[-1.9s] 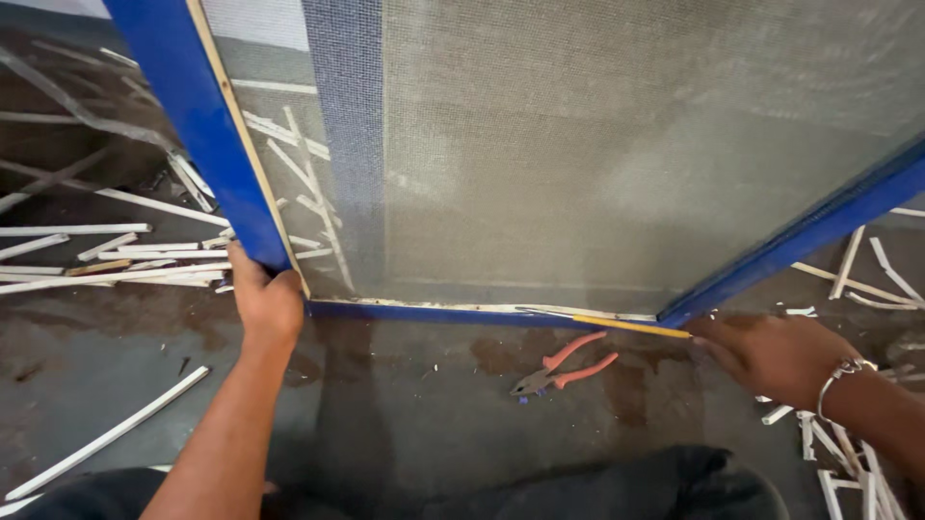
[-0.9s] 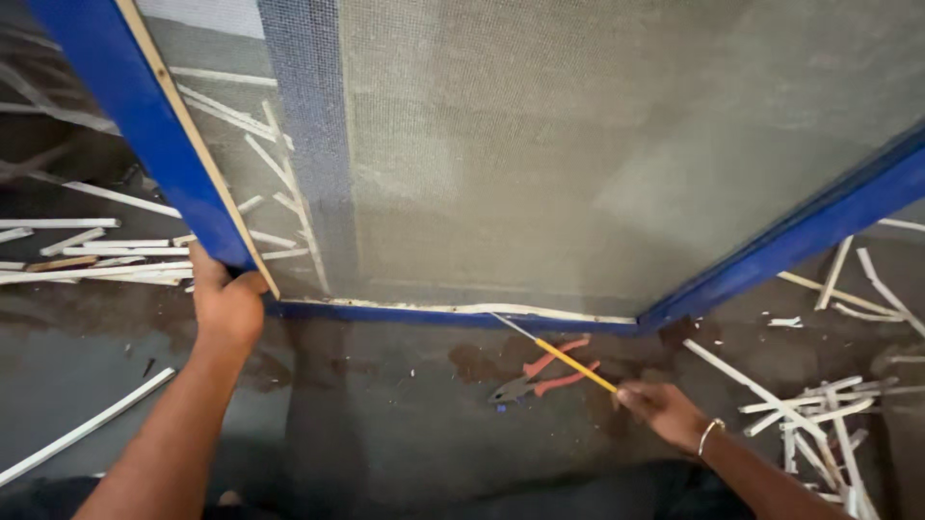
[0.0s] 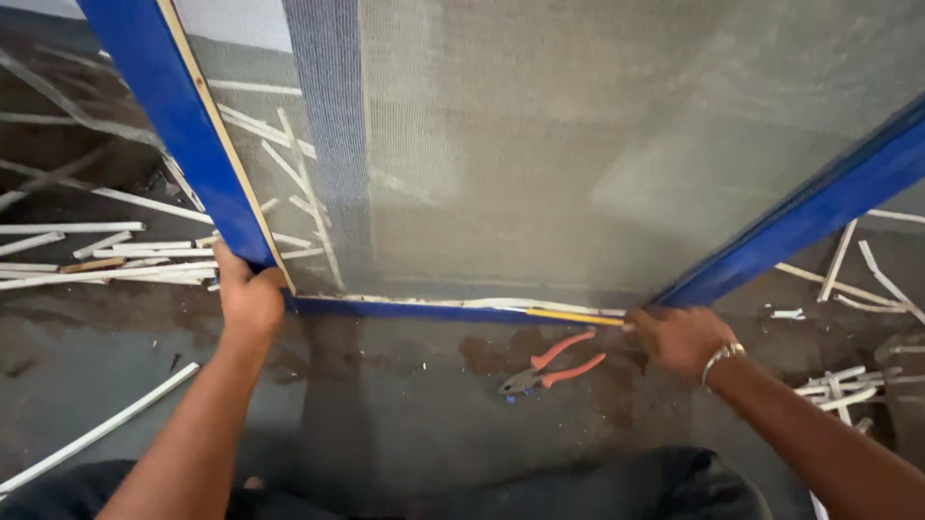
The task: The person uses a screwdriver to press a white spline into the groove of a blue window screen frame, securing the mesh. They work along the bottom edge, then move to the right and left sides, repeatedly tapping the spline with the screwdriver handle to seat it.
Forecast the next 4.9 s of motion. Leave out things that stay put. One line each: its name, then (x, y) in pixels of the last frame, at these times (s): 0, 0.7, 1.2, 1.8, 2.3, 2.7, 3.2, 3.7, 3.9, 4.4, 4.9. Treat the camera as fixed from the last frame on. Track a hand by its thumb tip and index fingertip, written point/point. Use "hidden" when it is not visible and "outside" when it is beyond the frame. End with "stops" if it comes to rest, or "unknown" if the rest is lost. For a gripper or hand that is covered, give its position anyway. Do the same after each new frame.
screwdriver with green handle and yellow shaft: (596, 319) (586, 312) (540, 273) (722, 321) (754, 287) (733, 275) (727, 273) (733, 263) (771, 287) (844, 313) (549, 331)
blue window screen frame: (484, 156) (497, 143) (519, 145) (500, 137) (472, 145) (460, 152) (460, 158) (448, 153) stops
long curved white strip: (523, 303) (523, 303) (523, 303) (523, 303) (523, 303) (507, 297) (643, 259) (661, 321) (652, 340) (396, 360) (281, 347)
left hand: (278, 272)/(254, 232) (280, 274)/(251, 237) (298, 273)/(272, 238) (253, 244)/(221, 222) (472, 324)/(472, 315) (471, 299)/(469, 294) (629, 278)/(638, 244) (723, 330)/(731, 312) (700, 372)/(723, 361) (499, 402)/(513, 373) (468, 328)/(460, 309)
right hand: (640, 334)/(633, 319) (628, 336)/(615, 307) (579, 264)/(592, 266) (709, 363)/(724, 366) (681, 286)/(684, 276) (666, 277)/(667, 267) (662, 275)/(669, 267) (659, 287)/(653, 280) (708, 320)/(708, 320) (787, 293)/(770, 282) (603, 345)/(575, 333)

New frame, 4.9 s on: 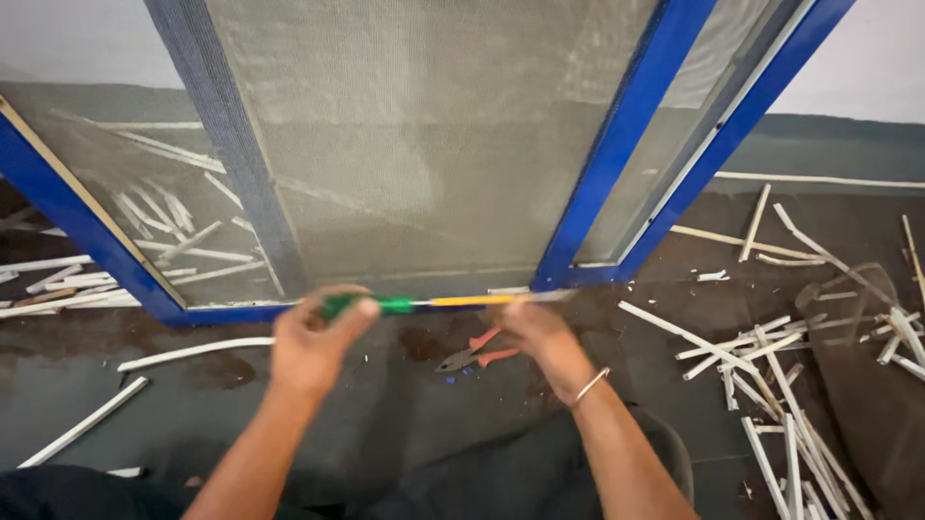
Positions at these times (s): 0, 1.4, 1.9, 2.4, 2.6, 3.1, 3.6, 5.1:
screwdriver with green handle and yellow shaft: (451, 302) (549, 201) (585, 191) (586, 192) (589, 197) (578, 184) (549, 241) (596, 315)
red-handled pliers: (480, 351) (637, 293) (663, 177) (761, 100) (734, 114) (622, 201) (678, 370) (678, 370)
blue window screen frame: (340, 149) (340, 149) (340, 149) (340, 149) (340, 149) (340, 149) (340, 149) (354, 169)
left hand: (367, 302)/(363, 288) (589, 183)/(569, 196) (625, 177)/(614, 162) (619, 188)/(598, 174) (620, 195)/(599, 172) (606, 196)/(605, 171) (542, 283)/(542, 255) (469, 296)/(470, 285)
right hand: (505, 311)/(486, 306) (643, 270)/(618, 271) (700, 194)/(698, 172) (694, 120)/(703, 101) (690, 118)/(708, 87) (654, 223)/(657, 201) (622, 282)/(634, 252) (651, 346)/(630, 321)

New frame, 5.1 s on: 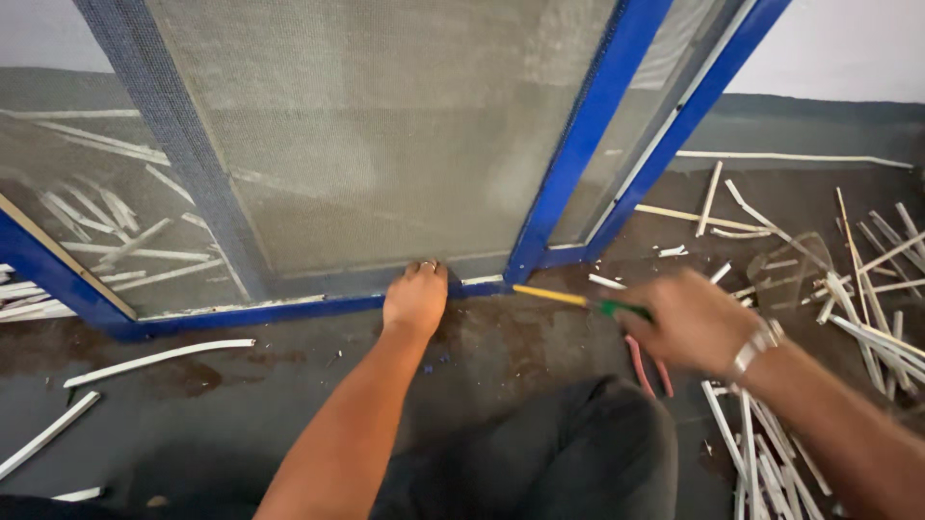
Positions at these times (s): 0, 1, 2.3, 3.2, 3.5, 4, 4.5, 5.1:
screwdriver with green handle and yellow shaft: (567, 298) (611, 352) (586, 286) (599, 261) (605, 250) (619, 148) (601, 154) (600, 153)
blue window screen frame: (306, 152) (318, 143) (335, 151) (320, 149) (315, 131) (327, 136) (326, 148) (325, 156)
short white strip piece: (481, 280) (481, 280) (481, 280) (481, 280) (482, 271) (469, 283) (490, 304) (516, 330)
left hand: (436, 283)/(436, 272) (443, 295)/(437, 277) (445, 297)/(439, 281) (446, 296)/(440, 281) (486, 283)/(451, 278) (461, 271)/(448, 291) (475, 285)/(454, 303) (501, 360)/(498, 325)
right hand: (620, 326)/(600, 302) (661, 404)/(642, 360) (631, 292)/(625, 280) (529, 244)/(542, 243) (651, 257)/(666, 242) (550, 194)/(561, 202) (546, 197)/(562, 211) (546, 198)/(561, 212)

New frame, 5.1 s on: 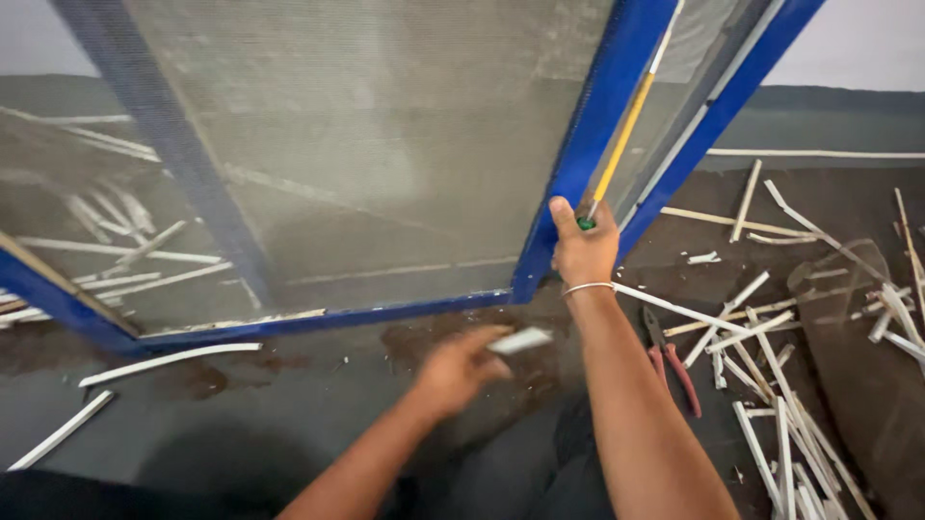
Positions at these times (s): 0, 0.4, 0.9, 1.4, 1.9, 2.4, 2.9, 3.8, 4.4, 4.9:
screwdriver with green handle and yellow shaft: (617, 152) (640, 148) (721, 177) (497, 282) (463, 381) (475, 415) (351, 359) (289, 228) (328, 215) (306, 247)
red-handled pliers: (666, 355) (666, 355) (666, 355) (666, 355) (666, 349) (645, 326) (457, 288) (438, 288) stops
blue window screen frame: (315, 156) (297, 143) (429, 130) (410, 138) stops
short white strip piece: (520, 341) (572, 378) (637, 424) (708, 474) (708, 474) (708, 474) (708, 474) hidden hidden hidden
left hand: (502, 374)/(501, 336) (44, 261)/outside (228, 271)/(180, 199) (325, 330)/(261, 250) (366, 404)/(358, 353) (408, 475)/(414, 428) (299, 321)/(300, 320) (317, 186)/(300, 229) (374, 204)/(329, 220) (354, 251)/(297, 255)
right hand: (555, 201)/(571, 216) (562, 199)/(574, 209) (675, 201)/(693, 181) (480, 300)/(463, 294) (644, 346)/(686, 329) (635, 310)/(651, 341) (468, 299)/(452, 290) (446, 304)/(449, 281) (443, 298)/(454, 302) (449, 303)/(456, 300)

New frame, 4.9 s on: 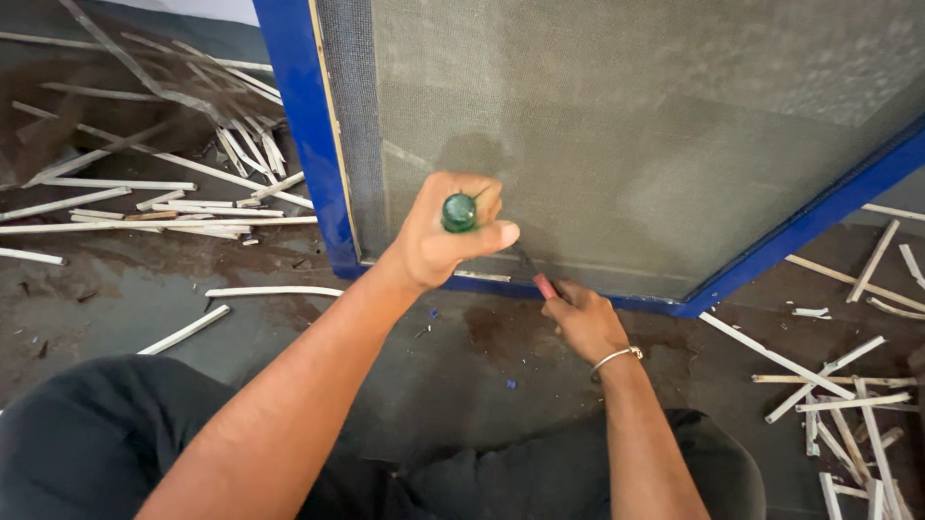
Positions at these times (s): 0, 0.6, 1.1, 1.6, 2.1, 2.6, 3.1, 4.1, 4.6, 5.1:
screwdriver with green handle and yellow shaft: (458, 220) (438, 227) (431, 215) (461, 222) (489, 201) (509, 170) (500, 167) (499, 162) (461, 213) (448, 257)
red-handled pliers: (543, 285) (544, 284) (543, 284) (544, 285) (562, 278) (595, 121) (525, 171) (576, 340) (586, 366) (586, 366)
blue window screen frame: (567, 149) (567, 149) (567, 149) (567, 149) (567, 149) (567, 149) (567, 149) (567, 149) (567, 149) (568, 121)
left hand: (507, 232)/(450, 225) (498, 212)/(448, 230) (485, 201)/(435, 221) (505, 233)/(449, 231) (523, 223)/(486, 228) (534, 193)/(499, 199) (519, 180)/(514, 186) (520, 174)/(487, 188) (367, 191)/(334, 173) (350, 172)/(354, 166)
right hand: (547, 303)/(551, 303) (547, 302)/(551, 301) (545, 304)/(551, 303) (551, 301)/(550, 291) (570, 282)/(572, 275) (613, 150)/(618, 101) (557, 189)/(559, 154) (573, 324)/(576, 298) (455, 143)/(455, 135) (455, 238)/(447, 221)

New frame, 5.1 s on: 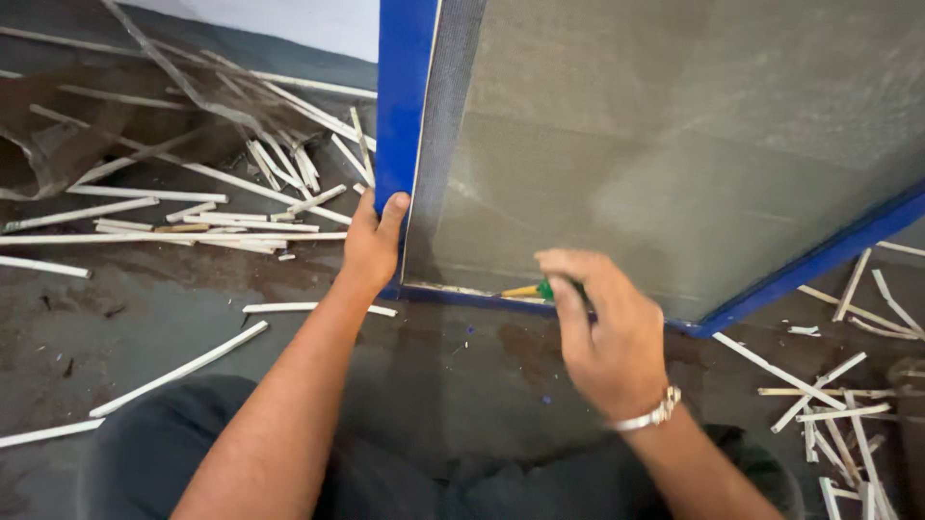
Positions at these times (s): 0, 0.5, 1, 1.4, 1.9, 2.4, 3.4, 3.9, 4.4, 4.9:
screwdriver with green handle and yellow shaft: (535, 290) (503, 394) (571, 362) (528, 299) (519, 412) (565, 329) (589, 392) (596, 358) (640, 361) (633, 363)
blue window screen frame: (622, 162) (626, 166) (646, 178) (644, 187) (658, 181) (653, 181) (642, 181) (638, 183) (635, 186) (643, 188)
left hand: (402, 197)/(399, 190) (403, 194)/(401, 190) (409, 192)/(405, 196) (422, 196)/(412, 207) (425, 197)/(415, 211) (422, 205)/(417, 210) (411, 211)/(405, 216) (416, 219)/(398, 219) (414, 212)/(392, 201) (409, 211)/(386, 200)
right hand: (557, 276)/(552, 260) (504, 492)/(506, 501) (620, 420)/(612, 390) (563, 303)/(556, 284) (506, 489)/(535, 460) (604, 351)/(605, 343) (621, 440)/(616, 411) (625, 385)/(629, 366) (687, 393)/(687, 380) (672, 389)/(670, 376)

